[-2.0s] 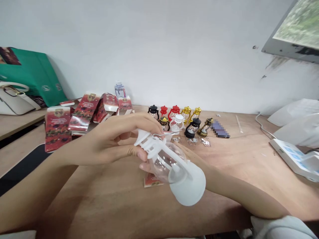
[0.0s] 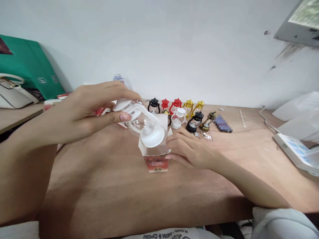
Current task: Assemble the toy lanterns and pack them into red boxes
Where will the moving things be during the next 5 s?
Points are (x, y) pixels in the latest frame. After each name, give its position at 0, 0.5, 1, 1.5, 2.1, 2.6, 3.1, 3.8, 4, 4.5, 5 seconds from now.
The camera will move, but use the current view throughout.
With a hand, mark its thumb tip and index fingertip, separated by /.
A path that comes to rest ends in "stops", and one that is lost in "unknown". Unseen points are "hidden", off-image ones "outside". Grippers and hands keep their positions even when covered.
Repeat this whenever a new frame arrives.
white toy lantern: (144, 122) (148, 134) (158, 137) (163, 139) (164, 137) (165, 136) (169, 135) (168, 135) (171, 135) (178, 140) (173, 142)
red cardboard lantern box: (156, 157) (156, 156) (161, 161) (161, 161) (161, 161) (161, 161) (160, 157) (161, 155) (165, 158) (165, 155) (169, 155)
left hand: (130, 115)/(142, 103) (145, 132)/(155, 120) (161, 139)/(161, 127) (162, 141)/(172, 128) (165, 132)/(171, 121) (167, 130)/(171, 122) (172, 140)/(169, 136) (165, 156)/(168, 119) (168, 160)/(168, 122) (172, 165)/(169, 135) (173, 163)/(164, 132)
right hand: (168, 156)/(169, 153) (166, 157)/(168, 152) (176, 147)/(178, 136) (171, 121)/(169, 126) (169, 114)/(170, 122) (171, 115)/(171, 122) (172, 141)/(172, 135) (169, 143)/(168, 135) (167, 140)/(165, 125) (171, 145)/(172, 132) (171, 143)/(169, 143)

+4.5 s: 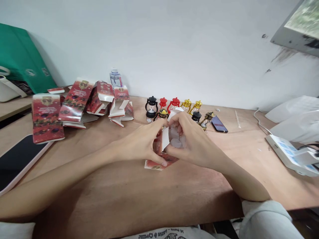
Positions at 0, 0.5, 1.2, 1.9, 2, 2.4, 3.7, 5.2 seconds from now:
white toy lantern: (176, 139) (170, 141) (171, 146) (171, 147) (173, 148) (180, 148) (175, 126) (184, 95)
red cardboard lantern box: (162, 155) (167, 155) (168, 154) (168, 156) (169, 156) (173, 157) (156, 151) (162, 140)
left hand: (169, 165)/(167, 134) (170, 163)/(162, 132) (169, 163)/(164, 134) (167, 161)/(164, 136) (168, 161)/(167, 137) (173, 166)/(169, 139) (174, 150)/(167, 123) (191, 114)/(177, 93)
right hand: (168, 144)/(170, 131) (168, 143)/(167, 142) (173, 137)/(164, 134) (171, 137)/(164, 136) (173, 135)/(168, 139) (182, 126)/(179, 134) (191, 89)/(190, 98) (223, 73)/(222, 71)

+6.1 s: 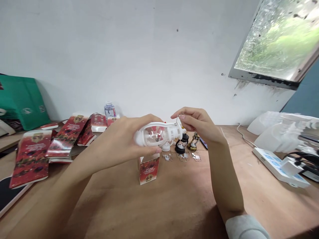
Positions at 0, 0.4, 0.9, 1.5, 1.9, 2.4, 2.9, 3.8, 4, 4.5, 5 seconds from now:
white toy lantern: (157, 134) (159, 138) (161, 134) (156, 129) (157, 131) (159, 127) (162, 131) (171, 134) (169, 132) (170, 132) (167, 131)
right hand: (180, 117)/(174, 121) (182, 110)/(184, 122) (183, 106)/(184, 118) (193, 102)/(191, 117) (192, 102)/(191, 116) (183, 103)/(187, 115) (181, 109)/(185, 120) (180, 116)/(182, 118) (191, 109)/(194, 113) (187, 109)/(188, 115) (192, 103)/(191, 111)

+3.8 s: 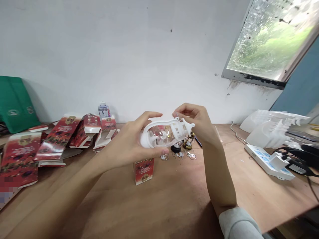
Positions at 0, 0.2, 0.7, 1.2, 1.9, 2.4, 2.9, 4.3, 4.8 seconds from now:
white toy lantern: (164, 133) (163, 132) (164, 132) (161, 130) (153, 118) (160, 119) (166, 125) (150, 136) (147, 145)
left hand: (170, 148)/(163, 118) (170, 145)/(161, 127) (169, 146)/(161, 131) (166, 143)/(159, 128) (161, 126)/(145, 121) (165, 131)/(156, 116) (144, 133)/(140, 126) (139, 162)/(132, 168) (140, 152)/(134, 151)
right hand: (173, 115)/(175, 118) (184, 108)/(187, 113) (179, 109)/(181, 115) (185, 103)/(184, 111) (179, 113)/(175, 119) (169, 127)/(185, 101) (162, 131)/(173, 106) (147, 135)/(156, 125) (144, 151)/(148, 138)

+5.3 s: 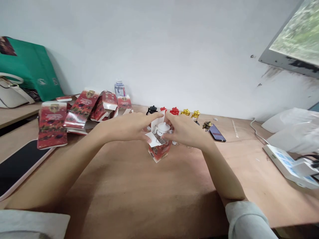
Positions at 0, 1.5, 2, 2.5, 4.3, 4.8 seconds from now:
red cardboard lantern box: (159, 148) (155, 146) (155, 144) (156, 149) (158, 161) (157, 161)
left hand: (150, 140)/(162, 122) (150, 141)/(154, 131) (154, 140)/(160, 123) (151, 145)/(154, 134) (154, 154)/(169, 140) (156, 163)/(161, 146)
right hand: (165, 135)/(164, 127) (161, 140)/(164, 120) (159, 131)/(153, 121) (163, 139)/(158, 135) (163, 149)/(162, 145) (158, 174)/(157, 164)

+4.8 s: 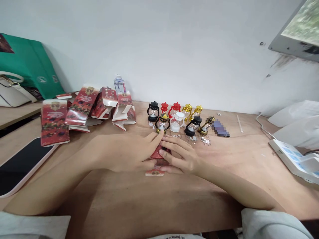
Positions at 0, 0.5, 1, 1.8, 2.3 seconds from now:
red cardboard lantern box: (158, 157) (155, 154) (61, 80) (130, 79) (139, 93)
left hand: (157, 160)/(162, 142) (155, 148)/(163, 129) (122, 93)/(132, 92) (126, 69)/(139, 84) (139, 93)/(138, 82)
right hand: (160, 169)/(158, 160) (155, 173)/(163, 134) (155, 165)/(154, 150) (155, 166)/(152, 156) (155, 165)/(153, 157)

